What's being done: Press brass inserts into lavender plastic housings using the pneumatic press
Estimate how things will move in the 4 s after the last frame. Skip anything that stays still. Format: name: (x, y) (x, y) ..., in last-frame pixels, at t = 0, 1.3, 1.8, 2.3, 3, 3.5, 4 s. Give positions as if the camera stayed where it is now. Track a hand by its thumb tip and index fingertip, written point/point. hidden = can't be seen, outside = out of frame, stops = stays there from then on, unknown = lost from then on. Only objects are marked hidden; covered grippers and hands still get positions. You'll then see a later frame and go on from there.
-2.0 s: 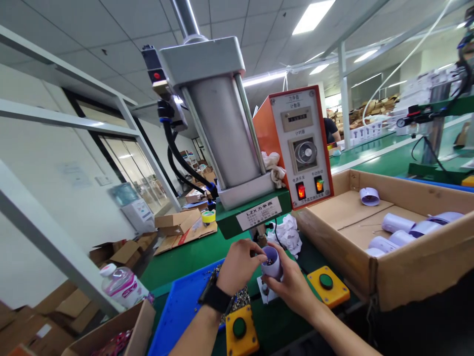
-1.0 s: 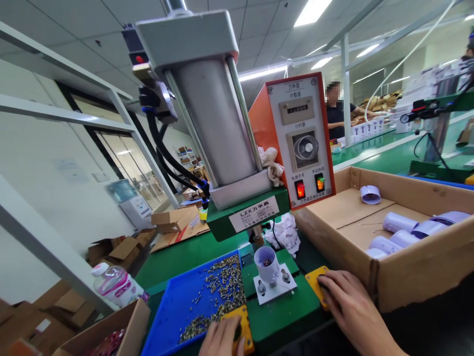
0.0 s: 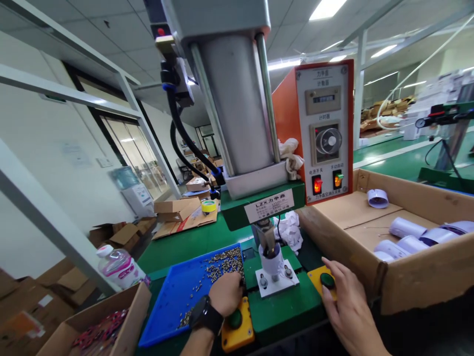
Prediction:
lavender plastic housing: (272, 260) (300, 355) hidden hidden hidden hidden hidden
lavender plastic housing: (407, 228) (407, 228) (407, 228) (360, 206) (274, 248) (270, 251) (273, 257)
left hand: (239, 287)/(243, 291) (242, 275)/(244, 280) (240, 270)/(245, 272) (239, 276)/(245, 280) (237, 278)/(243, 283) (240, 277)/(245, 282) (239, 288)/(243, 289)
right hand: (326, 286)/(322, 261) (296, 347)/(291, 346) (379, 232)/(374, 227) (353, 217)/(352, 200) (266, 248)/(264, 236) (262, 258)/(255, 243) (265, 262)/(267, 237)

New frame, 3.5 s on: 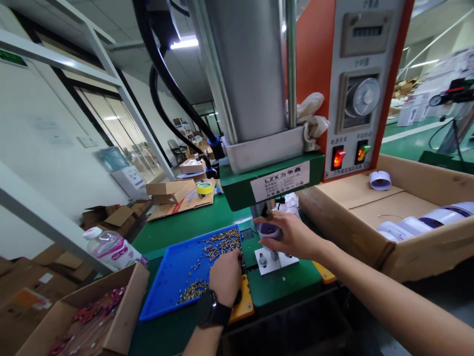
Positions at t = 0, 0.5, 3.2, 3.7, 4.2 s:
left hand: (237, 258)/(242, 263) (236, 269)/(241, 270) unknown
right hand: (262, 240)/(254, 225) (264, 244)/(266, 219) (321, 246)/(312, 242) unknown

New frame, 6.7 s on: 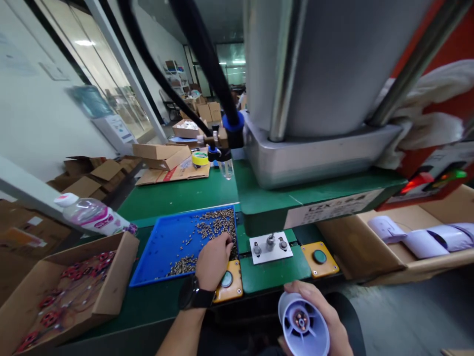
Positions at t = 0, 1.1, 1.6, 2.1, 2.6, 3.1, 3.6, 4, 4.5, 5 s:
lavender plastic housing: hidden hidden hidden (406, 248) (278, 226) (278, 229) (274, 235) (272, 233) (272, 236) (269, 236)
right hand: (292, 327)/(302, 293) (396, 223)/(383, 218) unknown

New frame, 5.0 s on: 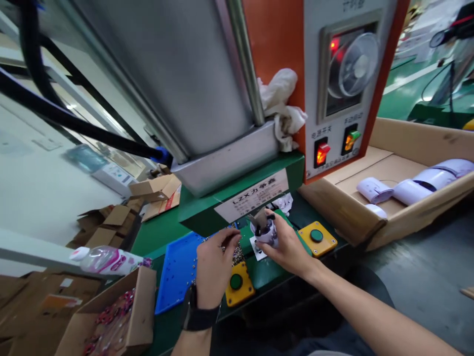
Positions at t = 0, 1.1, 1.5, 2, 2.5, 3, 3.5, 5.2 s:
lavender plastic housing: (265, 231) (266, 230) (265, 232) (265, 232) (265, 232) (266, 228) (287, 288) hidden
left hand: (237, 234)/(240, 233) (260, 226)/(261, 228) (240, 278)/(241, 264) (238, 288)/(239, 275) unknown
right hand: (259, 241)/(261, 210) (260, 241)/(258, 211) (311, 247)/(302, 236) (320, 247)/(313, 239) (307, 249)/(300, 241) (263, 240)/(267, 208) (286, 300)/(292, 264) unknown

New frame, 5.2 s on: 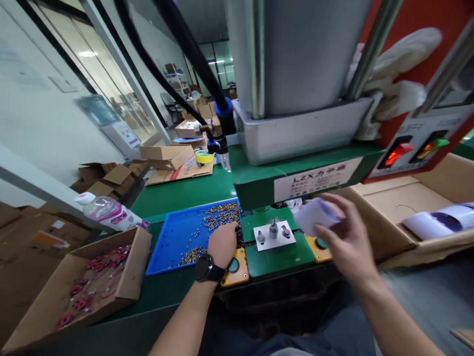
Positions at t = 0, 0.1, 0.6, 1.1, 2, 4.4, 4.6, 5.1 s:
lavender plastic housing: hidden (293, 216) (276, 220) (279, 221) (277, 222) (274, 221) (277, 219) (273, 224)
left hand: (234, 231)/(240, 232) (234, 231)/(239, 232) (234, 232)/(238, 234) (234, 231)/(239, 233) (236, 275)/(240, 272) (267, 215)/(271, 218) (267, 215)/(271, 220) (239, 256)/(240, 242)

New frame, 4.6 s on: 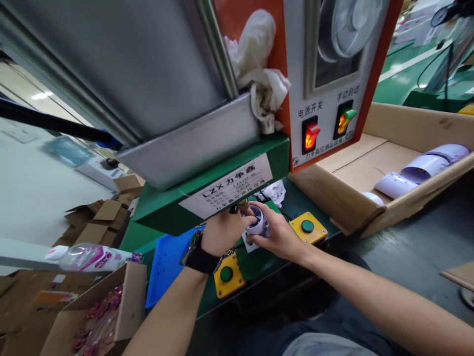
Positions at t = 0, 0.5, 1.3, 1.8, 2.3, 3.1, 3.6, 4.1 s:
lavender plastic housing: (256, 222) (254, 227) (254, 227) (254, 227) (269, 253) (283, 285) hidden hidden
lavender plastic housing: (395, 185) (395, 185) (395, 185) (395, 185) (395, 185) (395, 185) (395, 185) (369, 174)
left hand: (244, 221)/(250, 224) (225, 270)/(225, 255) (225, 252)/(223, 247) (222, 249)/(225, 251) (219, 245)/(226, 248) (225, 247)/(228, 249) (221, 240)/(226, 237) (222, 244)/(227, 244)
right hand: (251, 236)/(247, 204) (305, 236)/(298, 226) (310, 242)/(304, 234) (264, 237)/(266, 206) (261, 271)/(272, 232) (282, 287)/(271, 278) (358, 188)/(348, 180) (373, 175)/(359, 162)

